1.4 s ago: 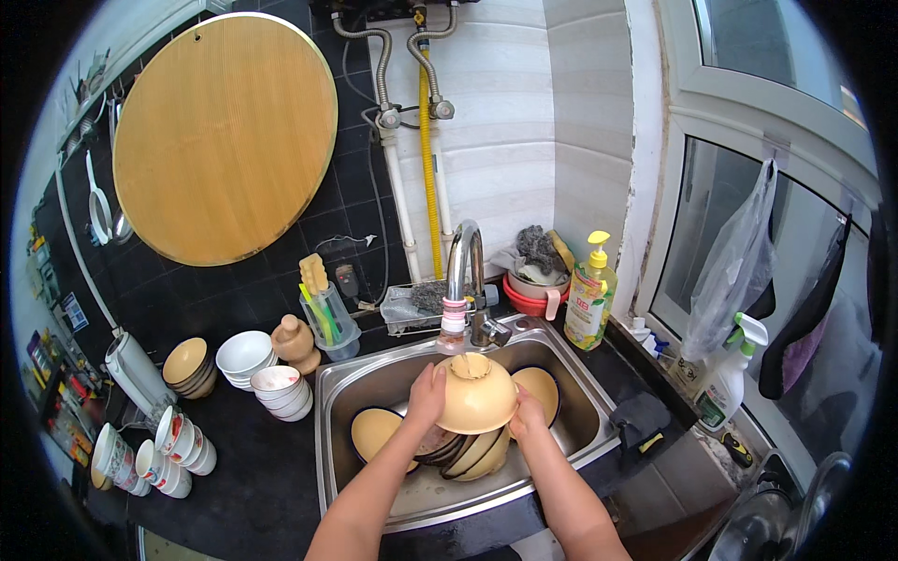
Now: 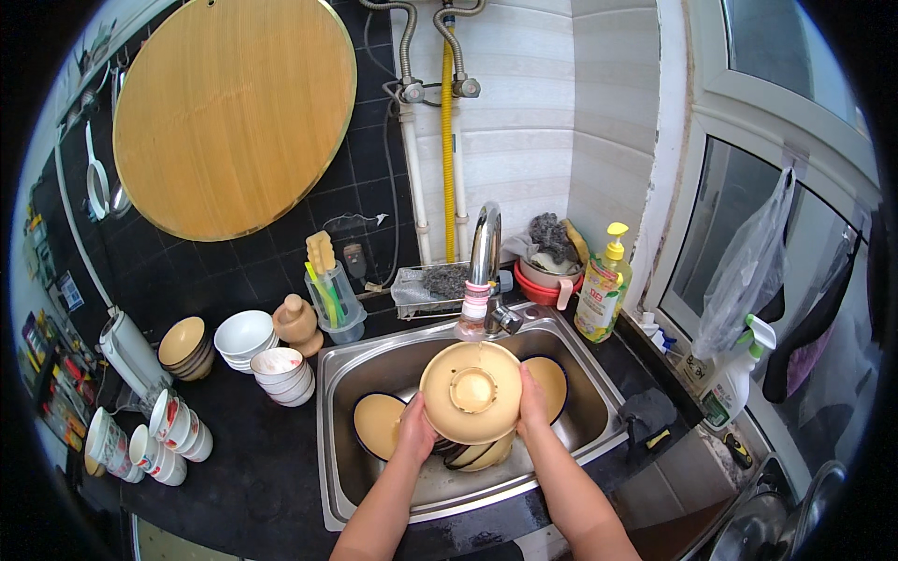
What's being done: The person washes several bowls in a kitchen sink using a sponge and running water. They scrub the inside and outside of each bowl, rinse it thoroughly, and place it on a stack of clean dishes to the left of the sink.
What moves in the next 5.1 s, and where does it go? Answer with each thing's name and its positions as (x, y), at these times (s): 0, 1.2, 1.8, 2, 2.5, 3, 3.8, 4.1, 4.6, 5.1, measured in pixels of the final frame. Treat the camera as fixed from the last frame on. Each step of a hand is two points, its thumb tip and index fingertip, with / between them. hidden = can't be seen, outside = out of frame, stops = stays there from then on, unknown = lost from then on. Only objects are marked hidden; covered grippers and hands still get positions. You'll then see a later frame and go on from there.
yellow enamel bowl with blue rim: (471, 393) (478, 389) (453, 375) (438, 374) (460, 389) (451, 387) (459, 383) (458, 375) (461, 378) (459, 400)
left hand: (417, 393)/(435, 388) (438, 411)/(444, 385) (421, 398)/(426, 387) (403, 386)/(419, 383) (436, 403)/(435, 390) (430, 403)/(422, 377) (423, 395)/(405, 374) (486, 430)/(473, 403) (433, 406)/(426, 394) (414, 390)/(424, 402)
right hand: (524, 367)/(509, 373) (530, 374)/(521, 368) (479, 377)/(476, 351) (458, 394)/(456, 367) (479, 424)/(480, 410) (473, 421)/(474, 384) (505, 382)/(506, 365) (504, 382)/(506, 364) (502, 379)/(498, 377) (513, 380)/(510, 376)

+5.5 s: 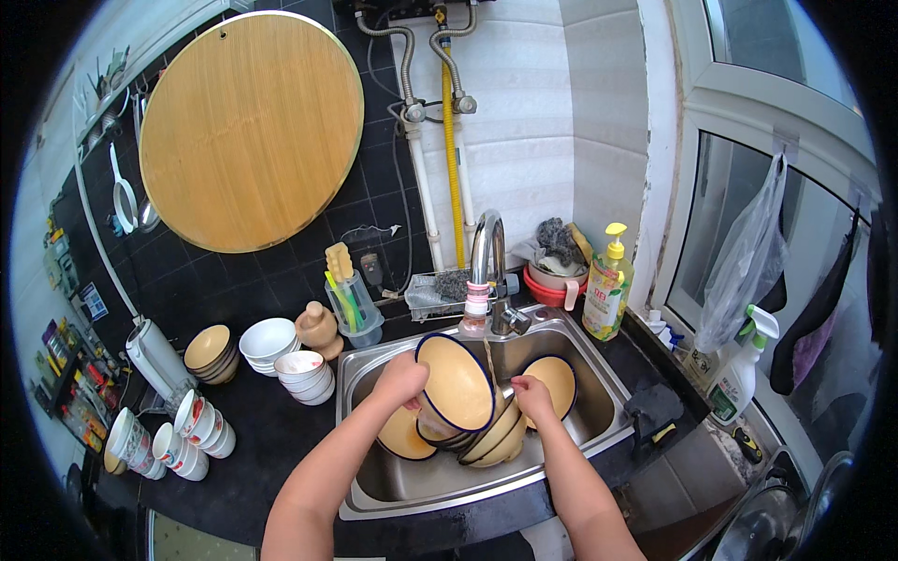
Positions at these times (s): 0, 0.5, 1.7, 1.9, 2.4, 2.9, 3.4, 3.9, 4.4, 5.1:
yellow enamel bowl with blue rim: (455, 383) (422, 388) (288, 446) stops
yellow enamel bowl with blue rim: (551, 386) (551, 386) (551, 386) (551, 386) (537, 390) (523, 373) (512, 378) (471, 389) (463, 382) (477, 390)
left hand: (420, 371)/(420, 372) (404, 393)/(398, 351) (264, 460)/(270, 451) (268, 460)/(273, 452) (248, 442)/(241, 437) (281, 431)/(276, 417) (463, 426)/(459, 416) (447, 395)/(449, 392) (443, 399)/(437, 383) (449, 399)/(463, 392)
right hand: (516, 386)/(514, 380) (507, 396)/(507, 387) (539, 388)/(548, 374) (560, 385)/(582, 366) (562, 389)/(569, 386) (552, 365)/(559, 366) (558, 365)/(566, 365) (506, 407)/(520, 380) (483, 425)/(493, 397) (494, 419)/(484, 396)

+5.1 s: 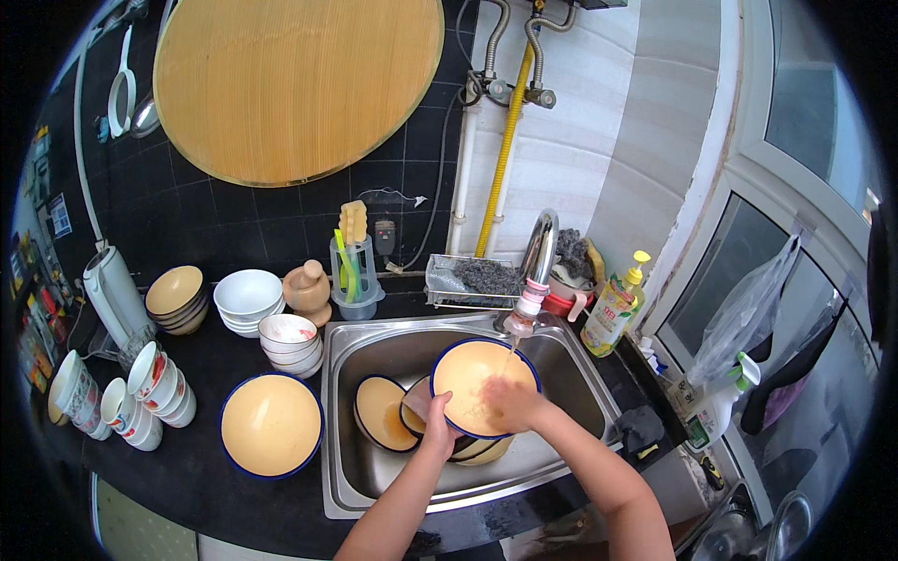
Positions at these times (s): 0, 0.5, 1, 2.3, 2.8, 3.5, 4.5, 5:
yellow enamel bowl with blue rim: (483, 387) (484, 393) (475, 384) (468, 373) (479, 368) (467, 362) (451, 374) (482, 381)
left hand: (449, 392)/(459, 386) (456, 394)/(467, 390) (442, 395)/(446, 382) (447, 372)/(447, 379) (459, 353)/(466, 360) (428, 350)/(438, 346) (399, 366)/(407, 361) (450, 369)/(441, 360)
right hand: (487, 417)/(477, 393) (497, 392)/(500, 355) (496, 382)/(510, 346) (504, 375)/(503, 362) (516, 369)/(509, 359) (514, 370)/(505, 363) (508, 375)/(497, 371) (526, 381)/(517, 376)

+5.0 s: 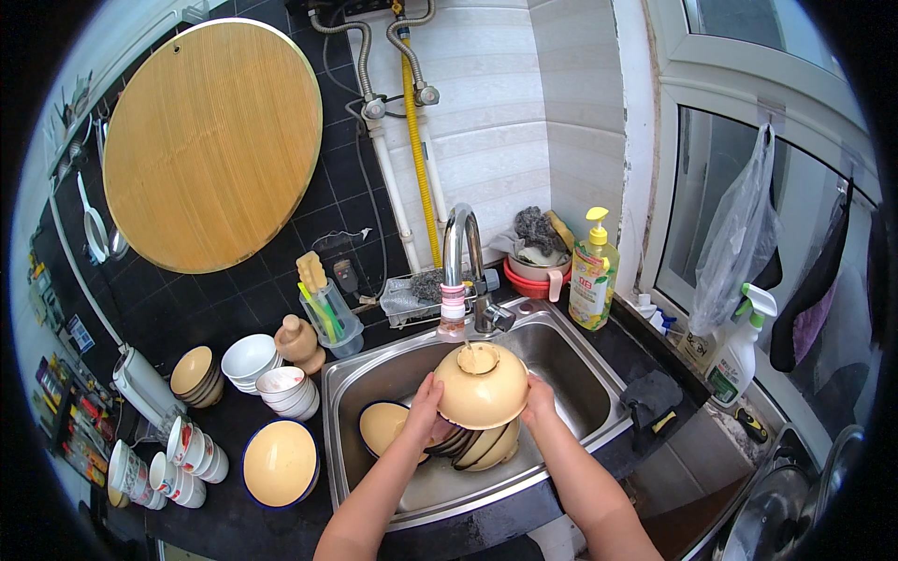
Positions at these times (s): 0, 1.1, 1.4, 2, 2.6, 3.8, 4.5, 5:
yellow enamel bowl with blue rim: (480, 384) (486, 367) (482, 367) (452, 384) (454, 381) (452, 393) (450, 390) (431, 384)
left hand: (438, 381)/(434, 373) (451, 360)/(437, 351) (503, 379)/(476, 352) (400, 382)/(415, 383) (397, 377)/(415, 375) (425, 408)/(407, 383) (422, 418)/(430, 411) (391, 397)/(379, 365)
right hand: (527, 374)/(516, 371) (531, 370)/(517, 362) (525, 370)/(510, 363) (500, 372)/(487, 365) (507, 373)/(494, 372) (495, 396)/(493, 371) (496, 371)/(494, 359) (490, 386)/(488, 382)

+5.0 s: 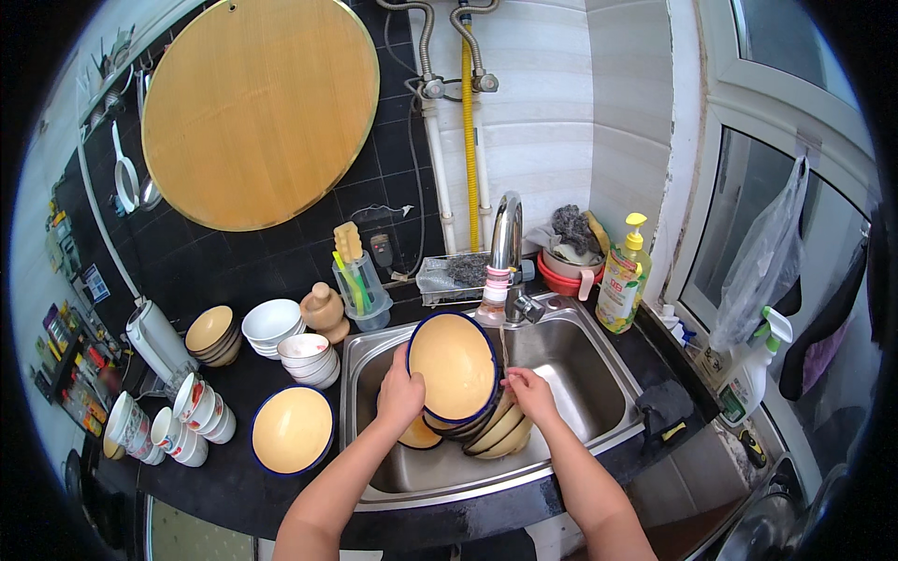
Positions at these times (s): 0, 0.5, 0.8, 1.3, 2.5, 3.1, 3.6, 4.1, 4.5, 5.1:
yellow enamel bowl with blue rim: (453, 367) (421, 361) (407, 366) (310, 379) (285, 428) stops
yellow enamel bowl with blue rim: (418, 433) (418, 433) (418, 433) (418, 433) (418, 433) (410, 425) (419, 380) (476, 371) (477, 364) (469, 364)
left hand: (414, 375)/(406, 342) (388, 390)/(391, 344) (375, 391)/(373, 344) (266, 392)/(270, 385) (429, 428)/(403, 434) (396, 416)/(388, 407) (397, 372)/(389, 355) (440, 389)/(434, 368) (461, 398)/(460, 380) (461, 385)/(460, 378)
right hand: (510, 376)/(508, 372) (511, 388)/(510, 378) (507, 394)/(506, 384) (501, 405)/(501, 392) (500, 407)/(498, 385) (485, 431)/(496, 415) (494, 413)/(502, 409) (525, 372)/(524, 363) (533, 371)/(537, 357) (535, 377)/(539, 358)

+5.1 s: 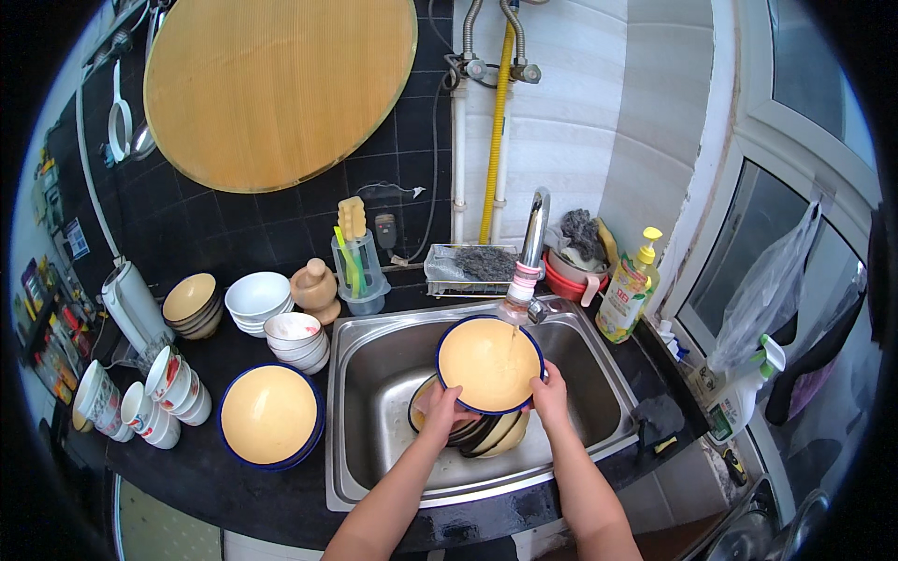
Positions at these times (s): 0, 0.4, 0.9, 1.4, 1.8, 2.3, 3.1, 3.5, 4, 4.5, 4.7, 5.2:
yellow enamel bowl with blue rim: (490, 365) (492, 362) (487, 353) (494, 356) (491, 363) (475, 347) (491, 370) (499, 369) (514, 359) (509, 361) (512, 360) (463, 376)
left hand: (459, 382)/(457, 373) (494, 407)/(480, 383) (455, 370)/(465, 371) (461, 371)/(473, 367) (453, 372)/(465, 369) (428, 368)/(453, 361) (447, 378)/(467, 375) (475, 389)/(449, 366) (521, 375)/(492, 343) (497, 358)/(479, 339) (516, 380)/(498, 350) (410, 357)/(426, 358)
right hand: (534, 379)/(539, 360) (537, 375)/(534, 364) (510, 358)/(525, 333) (501, 334)/(520, 307) (513, 327)/(527, 310) (532, 344)/(535, 340) (543, 371)/(529, 365) (544, 376)/(528, 369) (541, 372)/(528, 363) (540, 371)/(528, 362) (537, 371)/(528, 364) (513, 370)/(502, 369)

